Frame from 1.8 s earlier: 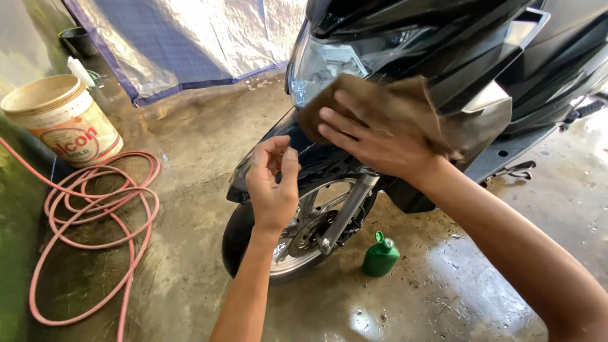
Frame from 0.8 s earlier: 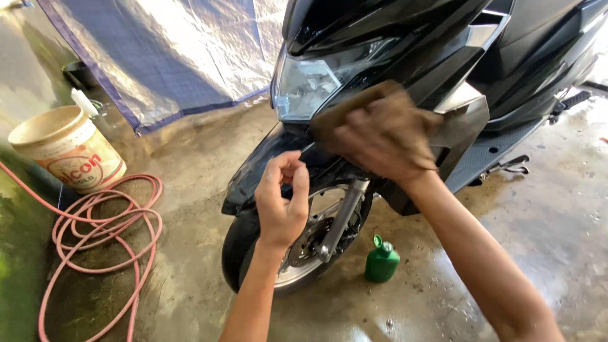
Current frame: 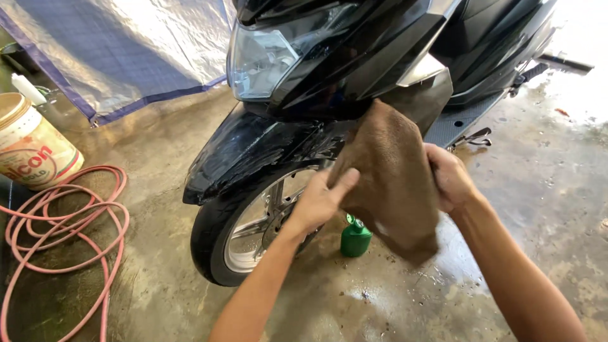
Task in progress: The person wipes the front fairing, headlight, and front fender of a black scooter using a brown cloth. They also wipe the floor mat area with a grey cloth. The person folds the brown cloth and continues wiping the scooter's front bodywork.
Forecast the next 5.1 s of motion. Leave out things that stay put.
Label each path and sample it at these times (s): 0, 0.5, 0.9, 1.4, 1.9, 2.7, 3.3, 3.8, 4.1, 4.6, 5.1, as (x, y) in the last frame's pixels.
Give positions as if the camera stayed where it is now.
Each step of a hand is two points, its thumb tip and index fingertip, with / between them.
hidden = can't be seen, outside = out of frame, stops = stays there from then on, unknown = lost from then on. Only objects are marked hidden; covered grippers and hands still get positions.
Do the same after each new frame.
brown cloth: (391, 179) (388, 180) (356, 200) (363, 210) (341, 199) (343, 203) (341, 173) (360, 171) (356, 189) (352, 185) (367, 172)
left hand: (363, 172)/(359, 166) (374, 186)/(348, 149) (345, 183)/(343, 180) (345, 188)/(353, 202) (338, 183)/(340, 189) (330, 167)/(321, 150) (306, 160)/(294, 143) (320, 180)/(309, 125) (315, 176)/(321, 151) (312, 182)/(319, 169) (370, 204)/(361, 177)
right hand: (412, 161)/(403, 155) (400, 150)/(381, 151) (388, 170)/(371, 175) (369, 168)/(361, 166) (367, 192)/(353, 154) (369, 187)/(371, 174) (368, 181)/(366, 171) (395, 197)/(388, 173) (385, 194)/(382, 191) (379, 191)/(371, 160) (361, 182)/(367, 142)

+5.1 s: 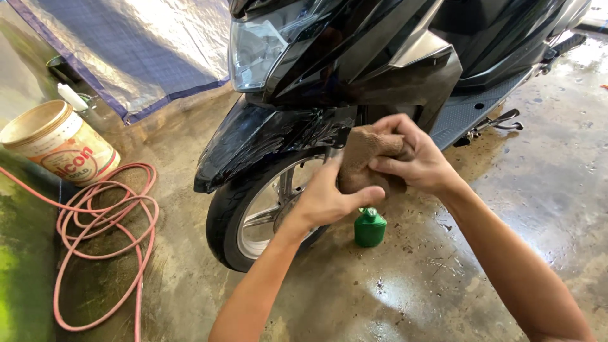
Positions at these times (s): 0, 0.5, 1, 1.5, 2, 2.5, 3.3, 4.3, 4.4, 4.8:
brown cloth: (371, 160) (439, 111) (360, 112) (389, 110) (431, 109) (431, 121) (448, 113) (468, 116) (472, 85) (485, 68)
left hand: (374, 192)/(366, 164) (323, 147)/(318, 134) (273, 139)/(272, 132) (245, 141)/(240, 132) (246, 141)/(241, 132) (250, 135)/(245, 126) (355, 130)/(345, 91) (357, 133)/(344, 85) stops
right hand: (365, 170)/(371, 129) (414, 117)/(424, 105) (343, 133)/(354, 104) (380, 120)/(386, 94) (371, 135)/(386, 109) (409, 129)/(437, 102) (424, 120)/(463, 97) (452, 116)/(475, 92) (450, 97)/(476, 68) (463, 76)/(494, 47)

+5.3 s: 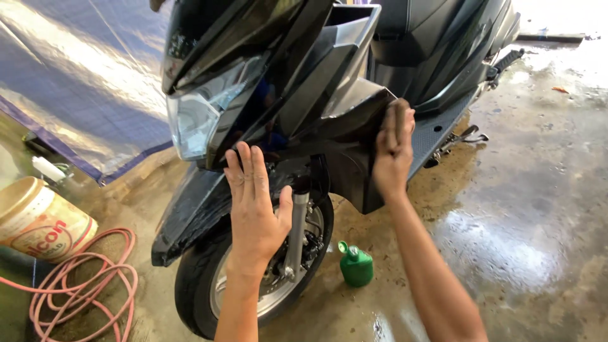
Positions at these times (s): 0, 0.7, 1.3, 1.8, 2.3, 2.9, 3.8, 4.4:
brown cloth: (395, 123) (338, 144) (292, 122) (248, 151) (249, 151) (251, 132) (276, 134) (302, 168)
left hand: (288, 185)/(258, 147) (267, 182)/(247, 147) (225, 200)/(203, 167) (201, 208)/(177, 177) (194, 206)/(172, 178) (201, 211)/(179, 184) (187, 209)/(164, 180) (186, 210)/(163, 187)
right hand: (379, 135)/(401, 107) (327, 166)/(329, 135) (284, 152)/(261, 129) (249, 182)/(211, 171) (255, 178)/(214, 167) (258, 160)/(233, 143) (282, 158)/(249, 142) (296, 192)/(281, 175)

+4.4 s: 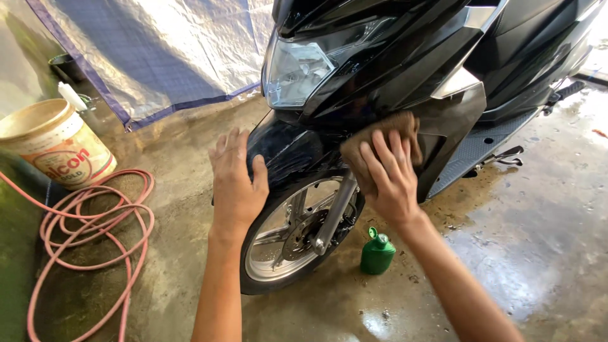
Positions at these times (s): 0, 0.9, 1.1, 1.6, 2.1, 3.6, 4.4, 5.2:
brown cloth: (380, 144) (371, 161) (369, 159) (371, 153) (341, 152) (325, 149) (375, 157) (367, 162)
left hand: (262, 158)/(248, 129) (257, 162)/(240, 150) (261, 162)/(245, 149) (259, 161)/(243, 148) (259, 161)/(249, 149) (273, 175)/(270, 166) (265, 168)/(254, 155) (269, 172)/(247, 151)
right hand: (364, 168)/(359, 146) (360, 171)/(368, 148) (361, 171)/(369, 149) (353, 159)/(357, 137) (339, 171)/(342, 141) (323, 161)/(328, 146) (347, 176)/(370, 152) (348, 177)/(356, 158)

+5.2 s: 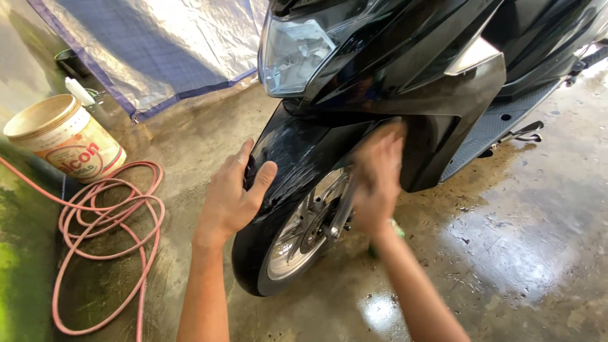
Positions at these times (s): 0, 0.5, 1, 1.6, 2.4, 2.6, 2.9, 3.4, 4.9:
brown cloth: (378, 147) (341, 168) (365, 162) (396, 143) (399, 143) (368, 164) (379, 161) (371, 149) (284, 202)
left hand: (276, 164)/(251, 141) (283, 169)/(259, 143) (284, 168)/(257, 143) (300, 211)/(257, 146) (287, 208)/(254, 145) (286, 208)/(252, 146) (286, 207)/(253, 146) (285, 207)/(251, 146) (223, 156)/(248, 134)
right hand: (358, 164)/(367, 144) (333, 183)/(344, 161) (347, 176)/(367, 150) (372, 151)/(387, 130) (382, 153)/(409, 128) (356, 177)/(371, 152) (370, 168)/(386, 146) (359, 168)/(361, 148) (295, 209)/(273, 207)

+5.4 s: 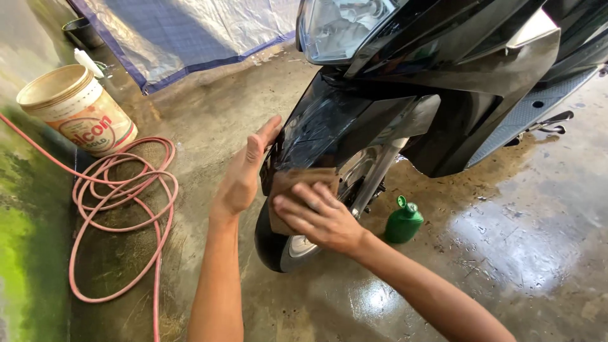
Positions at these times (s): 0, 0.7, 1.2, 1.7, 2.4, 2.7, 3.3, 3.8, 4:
brown cloth: (300, 195) (379, 119) (387, 114) (383, 111) (308, 177) (355, 122) (327, 146) (358, 102) (335, 125)
left hand: (252, 132)/(280, 113) (255, 141)/(279, 116) (261, 139)/(276, 110) (272, 130)/(274, 114) (271, 138)/(266, 133) (257, 145)/(263, 140) (268, 167)/(292, 154) (267, 160)/(289, 142) (269, 164)/(289, 152)
right hand: (299, 209)/(287, 206) (359, 143)/(350, 123) (361, 134)/(359, 112) (365, 143)/(369, 108) (317, 190)/(298, 180) (337, 153)/(335, 130) (318, 183)/(302, 147) (342, 128)/(344, 95) (317, 169)/(304, 135)

